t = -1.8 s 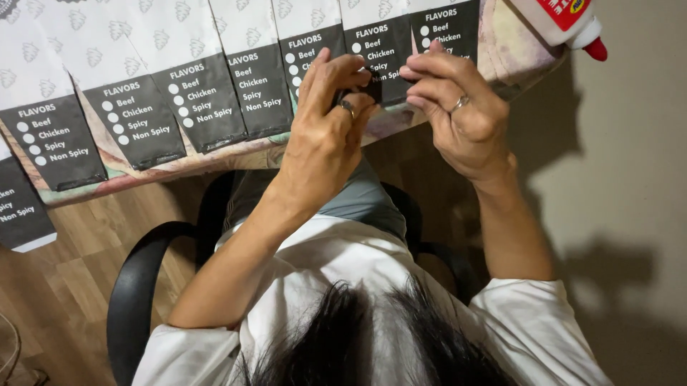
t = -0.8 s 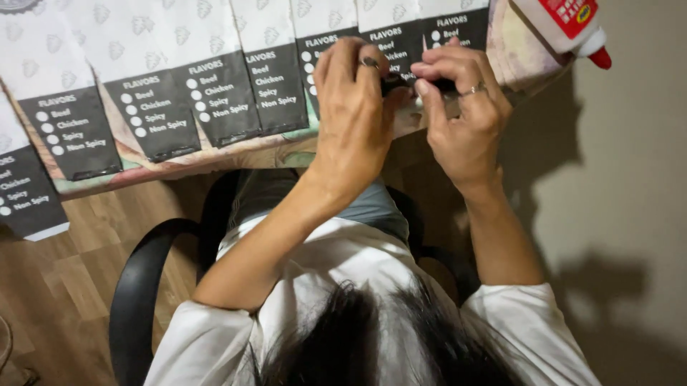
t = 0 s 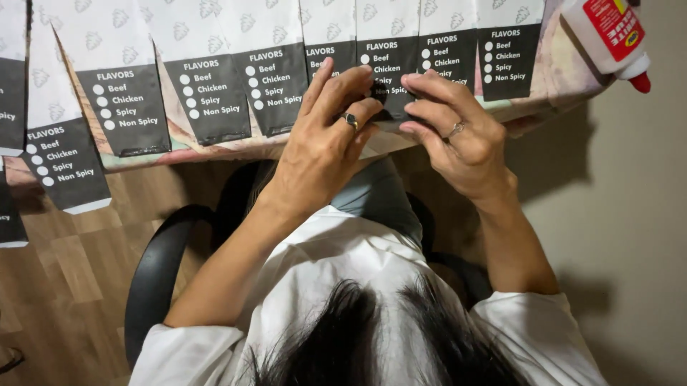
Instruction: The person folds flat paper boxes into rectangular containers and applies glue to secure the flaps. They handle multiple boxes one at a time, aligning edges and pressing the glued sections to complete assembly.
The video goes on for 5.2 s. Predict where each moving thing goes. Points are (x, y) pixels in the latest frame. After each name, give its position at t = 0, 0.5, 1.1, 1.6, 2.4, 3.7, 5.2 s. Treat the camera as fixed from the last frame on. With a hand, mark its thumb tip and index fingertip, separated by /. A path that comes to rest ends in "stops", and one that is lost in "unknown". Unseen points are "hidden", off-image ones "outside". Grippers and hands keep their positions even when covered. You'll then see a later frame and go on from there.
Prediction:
black and white paper box: (330, 46) (330, 46) (330, 46) (330, 46) (317, 70) (311, 70) (261, 65)
left hand: (377, 119)/(375, 106) (373, 109)/(364, 119) (343, 118)/(358, 98) (343, 116)/(367, 97) (299, 127)/(295, 103) (309, 115)/(295, 120) (243, 135)/(242, 122)
right hand: (399, 119)/(407, 108) (408, 102)/(407, 104) (404, 93)/(416, 92) (404, 97)/(411, 87) (337, 129)/(342, 113) (340, 108)/(349, 113) (273, 137)/(262, 118)

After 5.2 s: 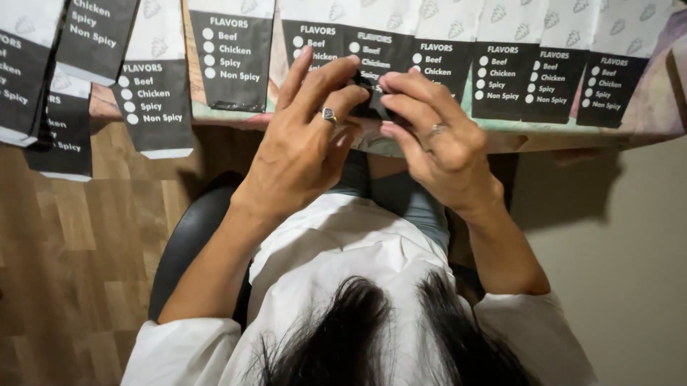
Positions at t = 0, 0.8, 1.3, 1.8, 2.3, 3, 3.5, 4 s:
black and white paper box: (313, 38) (313, 38) (313, 38) (313, 38) (313, 38) (313, 38) (320, 50) (316, 54)
left hand: (357, 112)/(365, 99) (361, 102)/(348, 105) (332, 105)/(350, 88) (353, 97)/(349, 72) (343, 97)/(355, 78) (338, 97)/(352, 79) (309, 115)/(304, 88) (304, 117)/(295, 107)
right hand: (380, 120)/(384, 99) (391, 101)/(395, 109) (390, 103)/(397, 94) (403, 97)/(395, 90) (416, 103)/(400, 92) (418, 139)/(391, 137) (427, 127)/(407, 109) (334, 119)/(335, 107)

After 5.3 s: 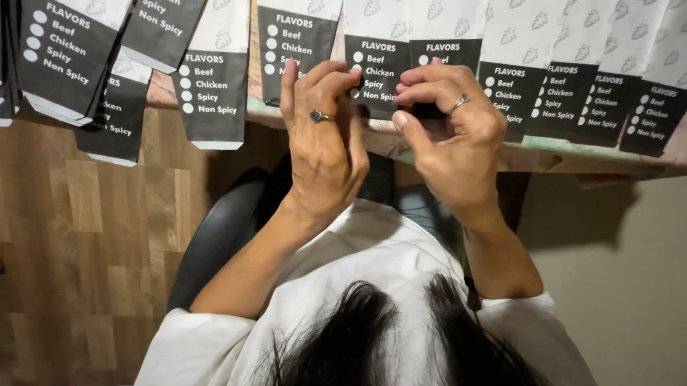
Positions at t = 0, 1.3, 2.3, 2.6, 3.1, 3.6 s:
black and white paper box: (377, 58) (286, 56) (282, 49) (284, 39) outside outside
black and white paper box: (296, 47) (291, 55) (286, 49) (286, 38) outside outside
left hand: (351, 105)/(356, 81) (257, 105)/(251, 102) (241, 102)/(242, 85) (285, 91)/(252, 77) (271, 96)/(261, 73) (328, 62)/(344, 61)
right hand: (397, 106)/(399, 101) (300, 120)/(306, 109) (302, 99)/(303, 91) (308, 99)/(306, 91) (305, 101)/(315, 82) (523, 88)/(576, 26)

